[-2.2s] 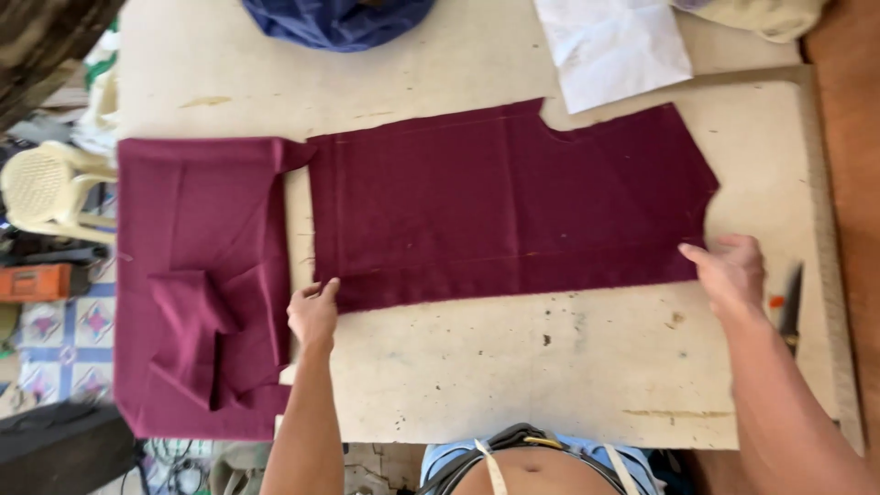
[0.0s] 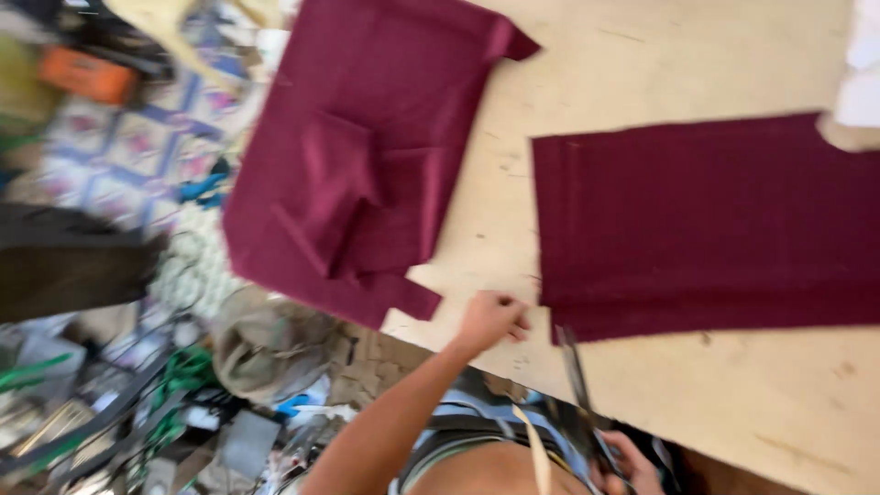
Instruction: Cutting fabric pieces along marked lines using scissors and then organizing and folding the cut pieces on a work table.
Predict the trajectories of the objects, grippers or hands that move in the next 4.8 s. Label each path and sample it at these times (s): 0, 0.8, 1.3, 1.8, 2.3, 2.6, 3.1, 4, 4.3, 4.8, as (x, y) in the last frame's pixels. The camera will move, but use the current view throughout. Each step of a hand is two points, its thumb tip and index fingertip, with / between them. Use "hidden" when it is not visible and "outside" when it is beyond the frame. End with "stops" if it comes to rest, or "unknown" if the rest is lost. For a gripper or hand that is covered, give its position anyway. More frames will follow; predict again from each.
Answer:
maroon fabric panel with chalk lines: (743, 227) (751, 229) (744, 221) (745, 220) (748, 220) (746, 218) (749, 220) (755, 226) (729, 226) (684, 191)
black tailor's scissors: (583, 406) (563, 362) (561, 354) (558, 314) (556, 290) (553, 264) (548, 211) (856, 381) outside outside
left hand: (521, 309)/(527, 320) (548, 294)/(549, 308) (544, 298)/(548, 308) (543, 299)/(546, 308) (541, 301)/(542, 306) (541, 302)/(543, 307) (543, 303)/(545, 309) (426, 389)/(419, 392) (681, 310)/(653, 250) (539, 211)/(483, 195)
right hand: (597, 463)/(592, 439) (554, 407)/(558, 397) (550, 394)/(558, 380) (555, 350)/(558, 349) (557, 324)/(560, 325) (557, 295)/(561, 301) (554, 239)/(553, 253) (778, 407)/(814, 412) (856, 479)/outside outside

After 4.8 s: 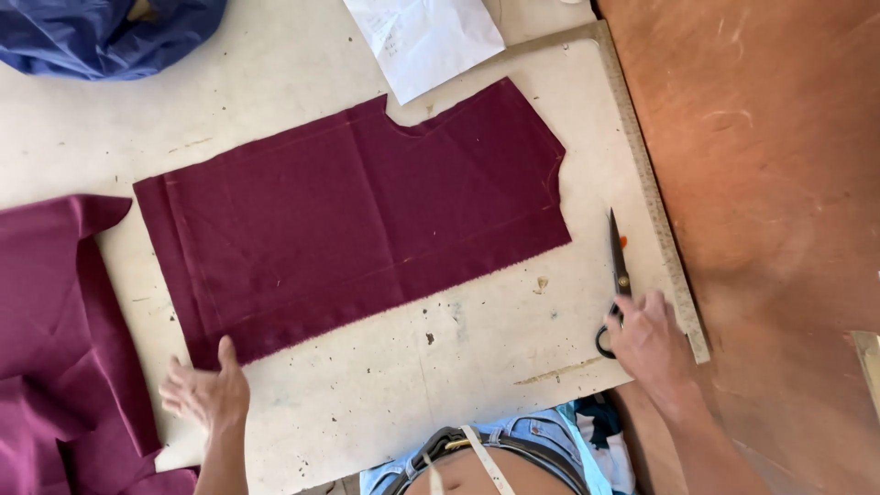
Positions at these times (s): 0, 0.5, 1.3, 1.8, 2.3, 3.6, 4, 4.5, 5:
maroon fabric panel with chalk lines: (364, 217) (364, 214) (371, 339) stops
plain maroon fabric panel: hidden hidden (356, 196) (356, 196) (315, 158) (367, 221) stops
black tailor's scissors: (622, 282) (621, 295) (621, 295) (621, 295) (621, 295) (621, 275) (649, 333) (646, 326) (620, 323)
left hand: (223, 340)/(168, 361) (225, 350)/(221, 353) (238, 474)/(204, 487) (282, 347)/(251, 322) (237, 247)/(198, 230) (556, 407)/(551, 364) stops
right hand: (610, 319)/(618, 300) (552, 218)/(555, 226) (569, 349)/(581, 339) (497, 280)/(503, 249) (430, 199)/(434, 166) (626, 332)/(636, 301) (682, 383)/(665, 334) (710, 357)/(667, 319) (676, 348)/(637, 317)

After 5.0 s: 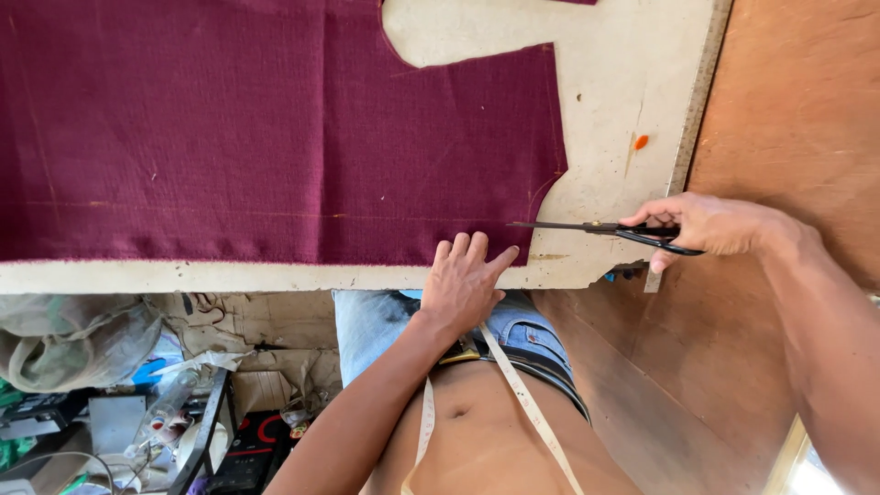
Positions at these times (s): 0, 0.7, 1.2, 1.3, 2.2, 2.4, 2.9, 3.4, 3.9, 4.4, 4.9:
black tailor's scissors: (608, 228) (617, 210) (610, 209) stops
cream measuring tape: (531, 408) (531, 408) (503, 381) (436, 354) (489, 356) (471, 331) (490, 323) (486, 317) (487, 310) (483, 303) (466, 318)
left hand: (497, 290)/(513, 246) (500, 307)/(447, 320) (466, 303)/(469, 291) (405, 276)/(407, 258) (492, 250)/(500, 274) (448, 261)/(449, 285) (522, 231)/(513, 236) (513, 177)/(503, 181) (512, 174)/(503, 179) (477, 170)/(465, 172) (460, 172)/(453, 172)
right hand: (653, 271)/(621, 232) (584, 262)/(615, 229) (644, 159)/(651, 147) (629, 149)/(643, 130) (554, 227)/(505, 219) (556, 216)/(527, 222) (549, 204)/(519, 209) (563, 215)/(564, 198) (544, 210)/(554, 173) (550, 208)/(553, 176) (551, 205)/(554, 175)

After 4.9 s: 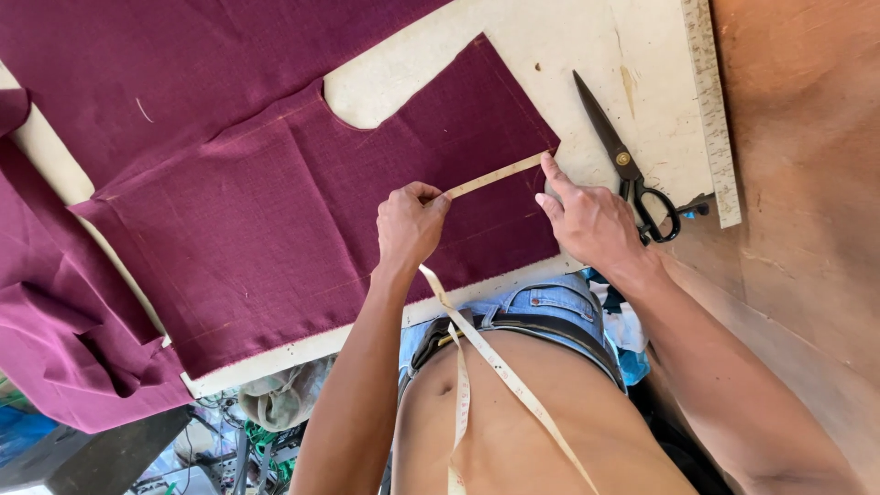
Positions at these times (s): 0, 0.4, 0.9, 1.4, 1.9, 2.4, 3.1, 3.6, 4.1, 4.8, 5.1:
orange tailor's chalk: hidden hidden hidden hidden hidden hidden hidden hidden hidden (525, 254) (495, 232)
cream measuring tape: (481, 344) (504, 334) (505, 338) (504, 339) (507, 346) (497, 358) (486, 360) (496, 356) (495, 353) (522, 432) (522, 432)
left hand: (449, 200)/(446, 200) (461, 212)/(455, 217) (467, 227)/(463, 233) (469, 226)/(463, 235) (464, 227)/(463, 234) (462, 228)/(463, 233) (461, 227)/(461, 232) (479, 214)/(468, 222) (478, 215)/(471, 221) (520, 314)/(503, 289) (465, 290)/(476, 244)
right hand: (544, 196)/(544, 159) (549, 202)/(544, 162) (549, 203)/(544, 164) (552, 202)/(543, 164) (545, 221)/(533, 197) (498, 233)/(498, 230) (488, 231)/(490, 234) (483, 235)/(488, 232) (478, 234)/(481, 236) (529, 260)/(533, 253) (498, 239)/(501, 231)

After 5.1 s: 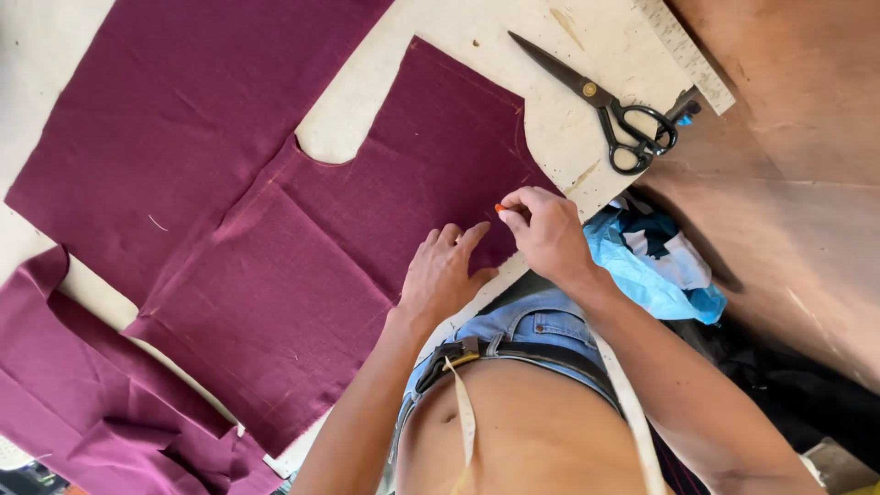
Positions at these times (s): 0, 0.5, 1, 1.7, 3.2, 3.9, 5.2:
maroon fabric panel with chalk lines: (344, 250) (344, 250) (344, 250) (344, 250) (344, 250) (344, 250) (315, 280)
black tailor's scissors: (595, 94) (595, 94) (595, 94) (595, 94) (595, 94) (595, 94) (643, 101)
orange tailor's chalk: (498, 208) (507, 150) (513, 111) hidden hidden (604, 48) (594, 35)
left hand: (491, 273)/(485, 226) (470, 186)/(483, 164) (477, 127)/(516, 104) (476, 126)/(517, 101) (472, 131)/(521, 105) (470, 255)/(459, 250) (300, 342)/(245, 367)
right hand: (503, 213)/(503, 204) (504, 159)/(511, 150) (514, 118)/(514, 120) (514, 137)/(497, 137) (497, 252)/(492, 271) (611, 54)/(614, 49) (675, 152)/(675, 98)

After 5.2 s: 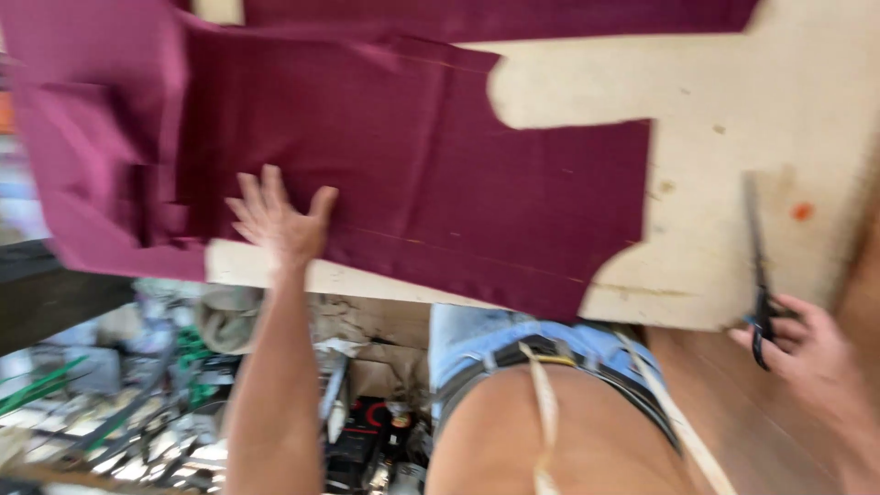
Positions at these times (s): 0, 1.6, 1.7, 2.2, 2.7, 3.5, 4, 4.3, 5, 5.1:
maroon fabric panel with chalk lines: (419, 165) (391, 219) stops
black tailor's scissors: (760, 282) (621, 270) (635, 274) (679, 303) (669, 301) (655, 299) (644, 301) (637, 299) (620, 296) (619, 294)
left hand: (332, 193)/(267, 167) (543, 319)/(474, 242) (546, 316)/(476, 242) (556, 299)/(474, 240) stops
right hand: (741, 335)/(774, 300) (641, 281)/(608, 261) (644, 286)/(612, 263) (723, 349)/(706, 307) (714, 348)/(699, 309) (701, 351)/(690, 301) (681, 354)/(674, 303) (682, 354)/(674, 303) (666, 349)/(663, 304) (663, 350)/(662, 301)

